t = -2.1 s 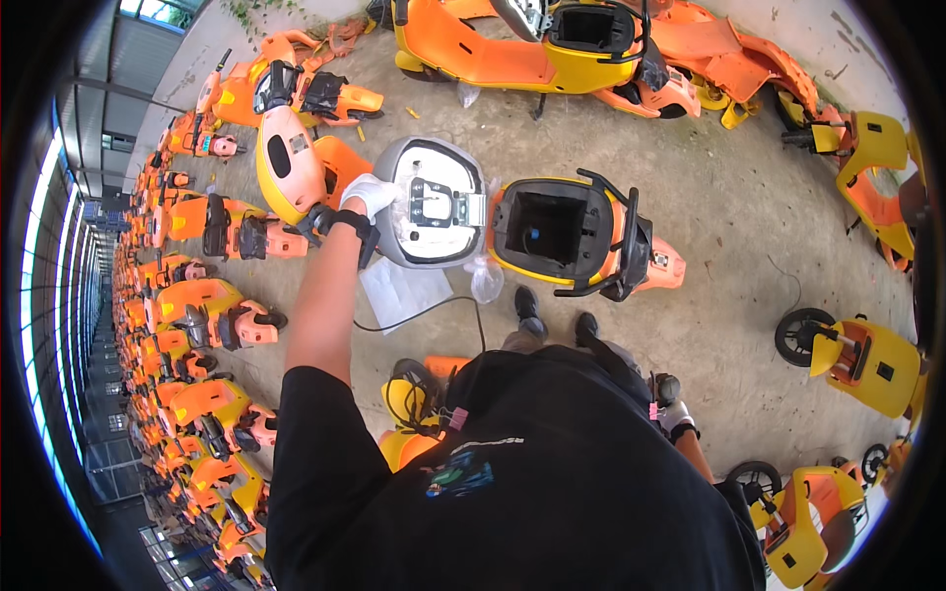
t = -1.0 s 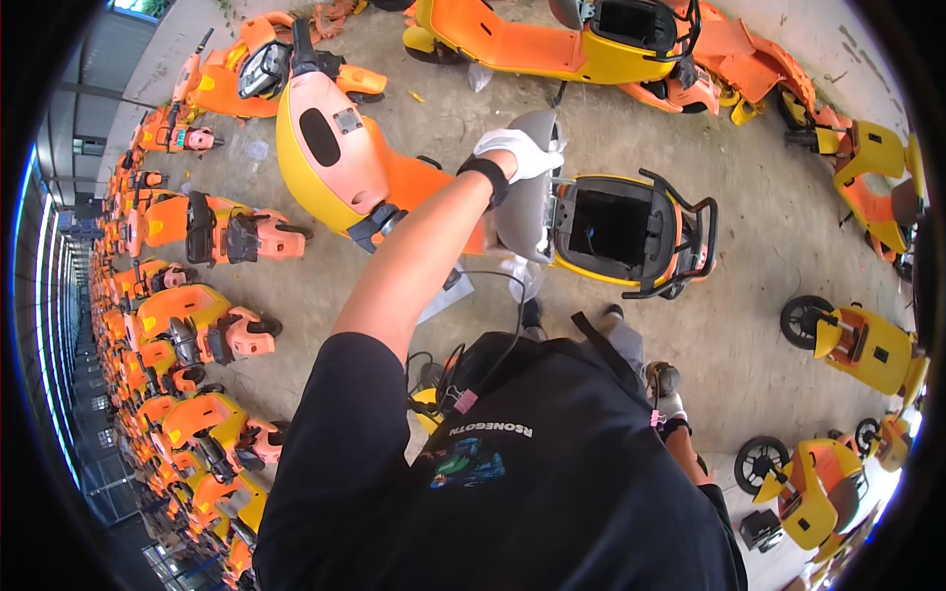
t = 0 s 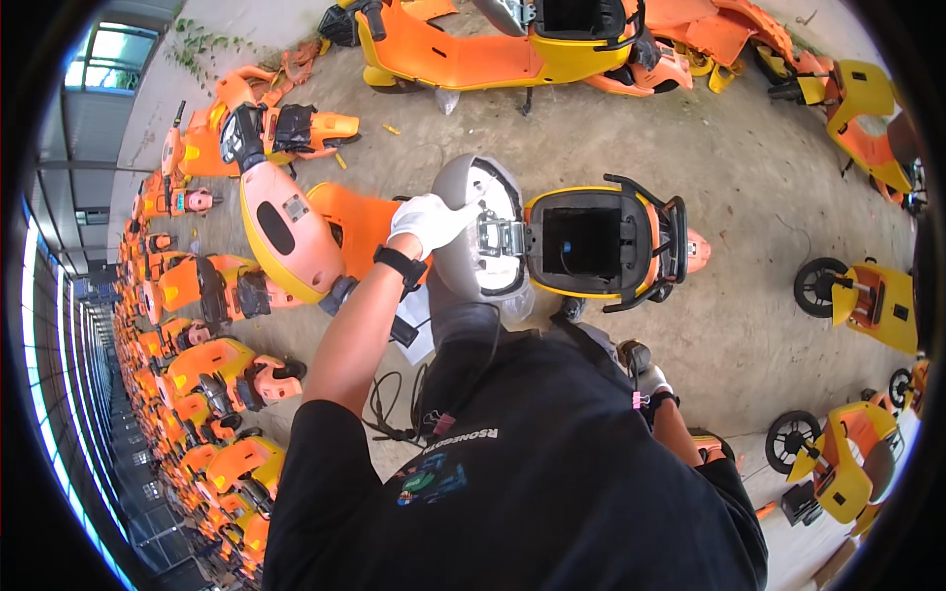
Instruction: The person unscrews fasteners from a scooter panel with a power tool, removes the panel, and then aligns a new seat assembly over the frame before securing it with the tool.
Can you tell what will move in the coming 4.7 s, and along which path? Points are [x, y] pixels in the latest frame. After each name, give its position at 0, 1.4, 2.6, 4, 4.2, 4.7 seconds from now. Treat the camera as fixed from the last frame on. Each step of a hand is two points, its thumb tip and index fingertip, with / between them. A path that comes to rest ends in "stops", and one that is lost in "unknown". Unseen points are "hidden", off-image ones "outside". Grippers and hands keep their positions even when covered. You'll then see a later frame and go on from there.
yellow and black cordless impact wrench: [634, 359] [666, 370] [674, 317] [658, 346] [658, 351] [651, 352]
left hand: [480, 207]/[438, 223] [475, 194]/[431, 183] [559, 282]/[554, 274] [531, 258]/[527, 251] [528, 257]/[525, 249] [530, 254]/[526, 259]
right hand: [630, 375]/[630, 371] [655, 397]/[658, 371] [652, 332]/[661, 317] [639, 364]/[643, 353] [639, 369]/[642, 357] [634, 368]/[635, 354]

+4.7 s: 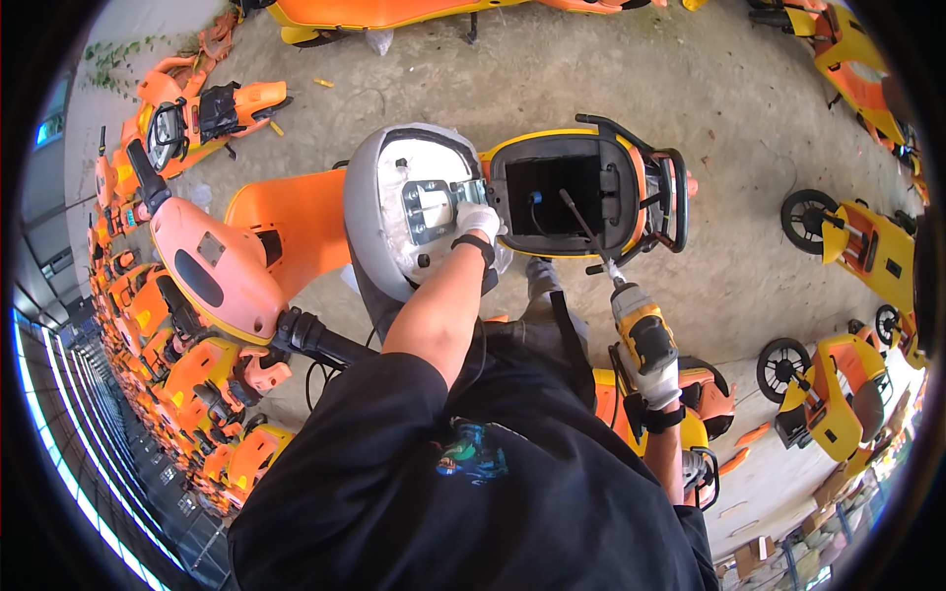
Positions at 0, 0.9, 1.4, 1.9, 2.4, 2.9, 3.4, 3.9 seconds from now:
grey scooter seat with white underside: [412, 208] [408, 212] [394, 220] stops
yellow and black cordless impact wrench: [643, 328] [638, 327] [632, 322] [627, 321] stops
left hand: [492, 203]/[489, 207] [471, 208]/[479, 211] [478, 215]/[478, 217] [469, 205]/[472, 213] [460, 194]/[465, 201] [458, 182]/[462, 188] [462, 193]/[460, 202] [471, 201]/[469, 208]

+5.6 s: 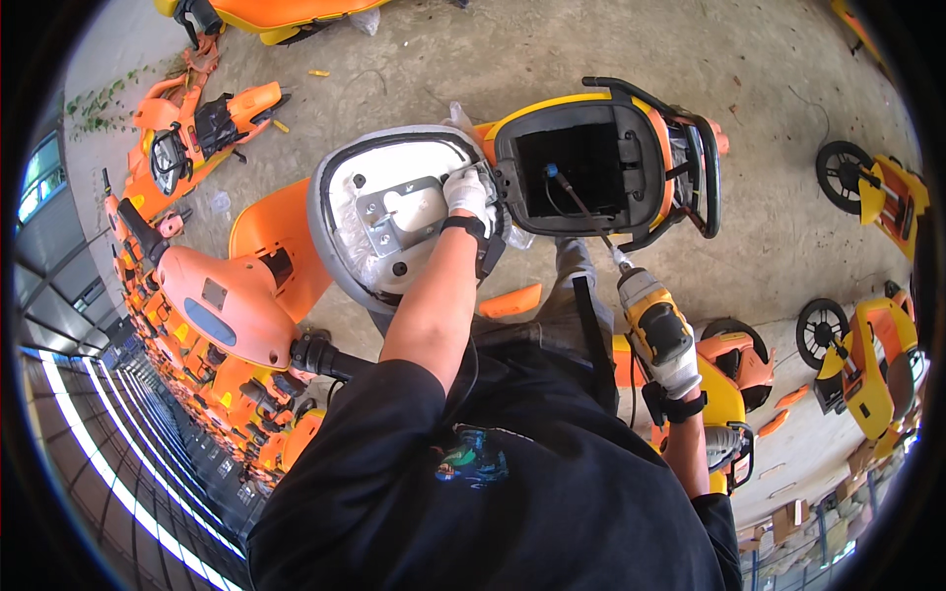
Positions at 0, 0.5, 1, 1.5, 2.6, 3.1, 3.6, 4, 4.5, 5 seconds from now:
grey scooter seat with white underside: [399, 216] [399, 216] [399, 216] [411, 212] [416, 203] [420, 209] [408, 217] [413, 219] [414, 219] [406, 218]
yellow and black cordless impact wrench: [653, 315] [654, 315] [653, 313] [647, 298] [635, 302] [600, 298] [577, 283] [588, 289] [606, 297] [605, 292]
left hand: [472, 167]/[482, 168] [480, 168]/[485, 170] [480, 156]/[485, 164] [349, 179]/[297, 176] [375, 233]/[355, 233] [380, 238]/[353, 236] [372, 246]/[332, 247] [372, 247]/[330, 245] [367, 247]/[328, 248] [371, 240]/[324, 237]
right hand: [638, 332]/[638, 316] [633, 337]/[637, 320] [637, 329]/[638, 310] [636, 317]/[632, 300] [625, 319]/[624, 298] [600, 318]/[602, 286] [573, 305]/[574, 270] [587, 317]/[591, 279] [604, 322]/[612, 284] [609, 320]/[611, 281]

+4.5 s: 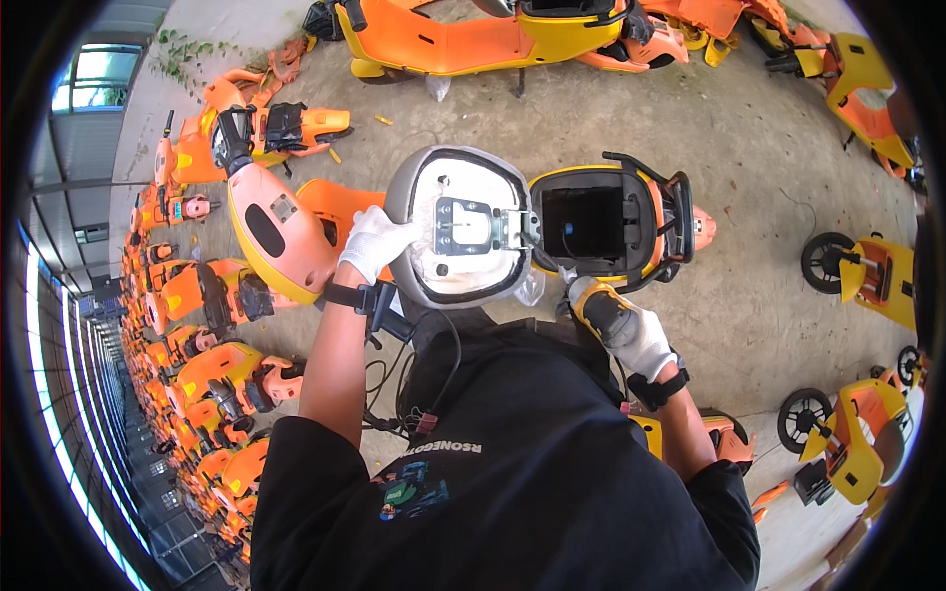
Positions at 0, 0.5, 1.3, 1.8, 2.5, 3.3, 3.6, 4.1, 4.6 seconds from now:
yellow and black cordless impact wrench: [603, 312] [603, 301] [583, 217] [561, 207] [545, 206] [515, 182] [505, 196] [487, 191] [501, 190]
left hand: [423, 224]/[383, 224] [429, 218]/[384, 214] [436, 215]/[400, 209] [439, 216]/[405, 209] [441, 218]/[405, 206] [451, 218]/[413, 208] [452, 220]/[417, 208] [447, 221]/[402, 208] [456, 216]/[412, 209]
right hand: [600, 332]/[608, 303] [605, 325]/[609, 293] [612, 244]/[604, 227] [594, 234]/[585, 212] [585, 228]/[574, 208] [553, 228]/[570, 221] [556, 223]/[567, 213] [537, 223]/[546, 211] [552, 221]/[558, 213]

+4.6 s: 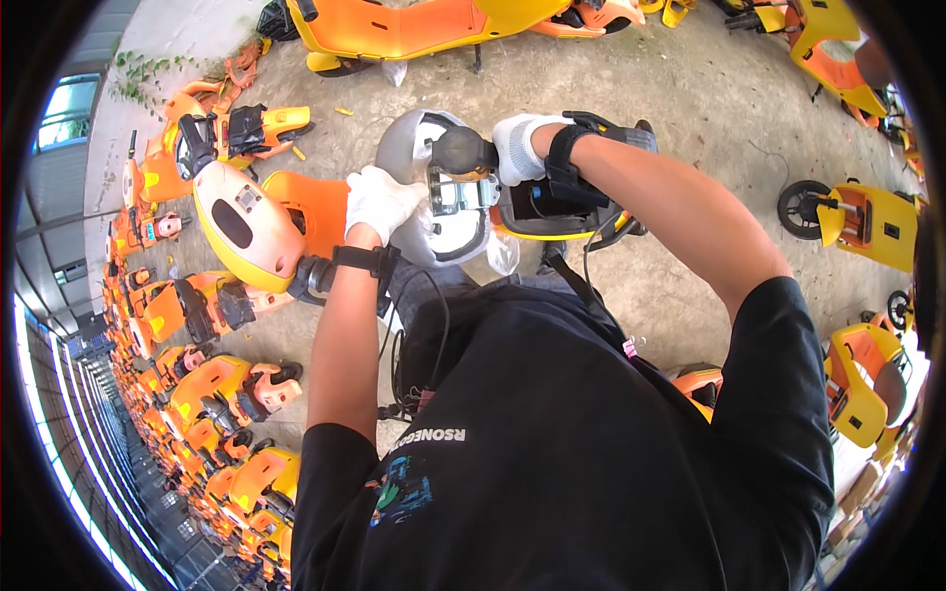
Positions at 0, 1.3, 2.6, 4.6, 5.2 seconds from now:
yellow and black cordless impact wrench: [463, 152] [478, 148] [483, 147] [604, 164] [735, 253]
left hand: [421, 186]/[376, 185] [431, 198]/[380, 188] [426, 193]/[375, 185] [385, 189]/[378, 188] [476, 168]/[490, 177]
right hand: [517, 176]/[523, 170] [527, 175]/[536, 164] [530, 171]/[537, 162] [608, 203]/[605, 170] [706, 289]/[709, 256]

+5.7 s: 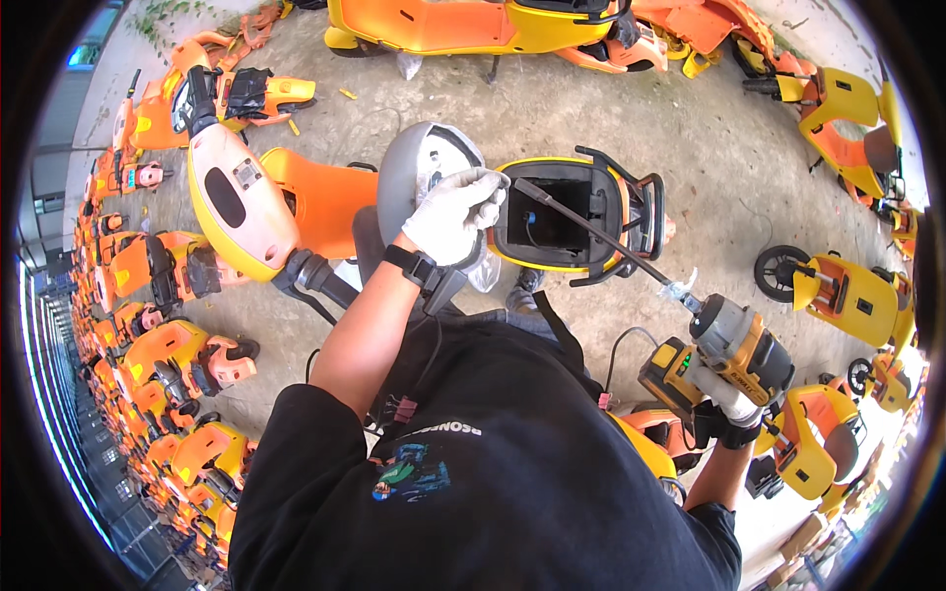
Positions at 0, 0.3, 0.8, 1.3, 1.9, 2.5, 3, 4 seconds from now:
yellow and black cordless impact wrench: [739, 347] [733, 348] [726, 353] [639, 329] [585, 292] [579, 273] [549, 222] [500, 187]
left hand: [492, 177]/[498, 183] [491, 178]/[503, 185] [504, 193]/[510, 204] [504, 217]/[515, 222] [503, 227]/[511, 225] [506, 225]/[513, 221] [537, 246]/[537, 248] [437, 223]/[384, 193]
right hand: [702, 373]/[717, 328] [696, 370]/[713, 328] [693, 376]/[707, 342] [628, 358]/[626, 337] [589, 307]/[587, 284] [583, 285]/[581, 261] [568, 242]/[557, 224] [541, 208]/[535, 191]

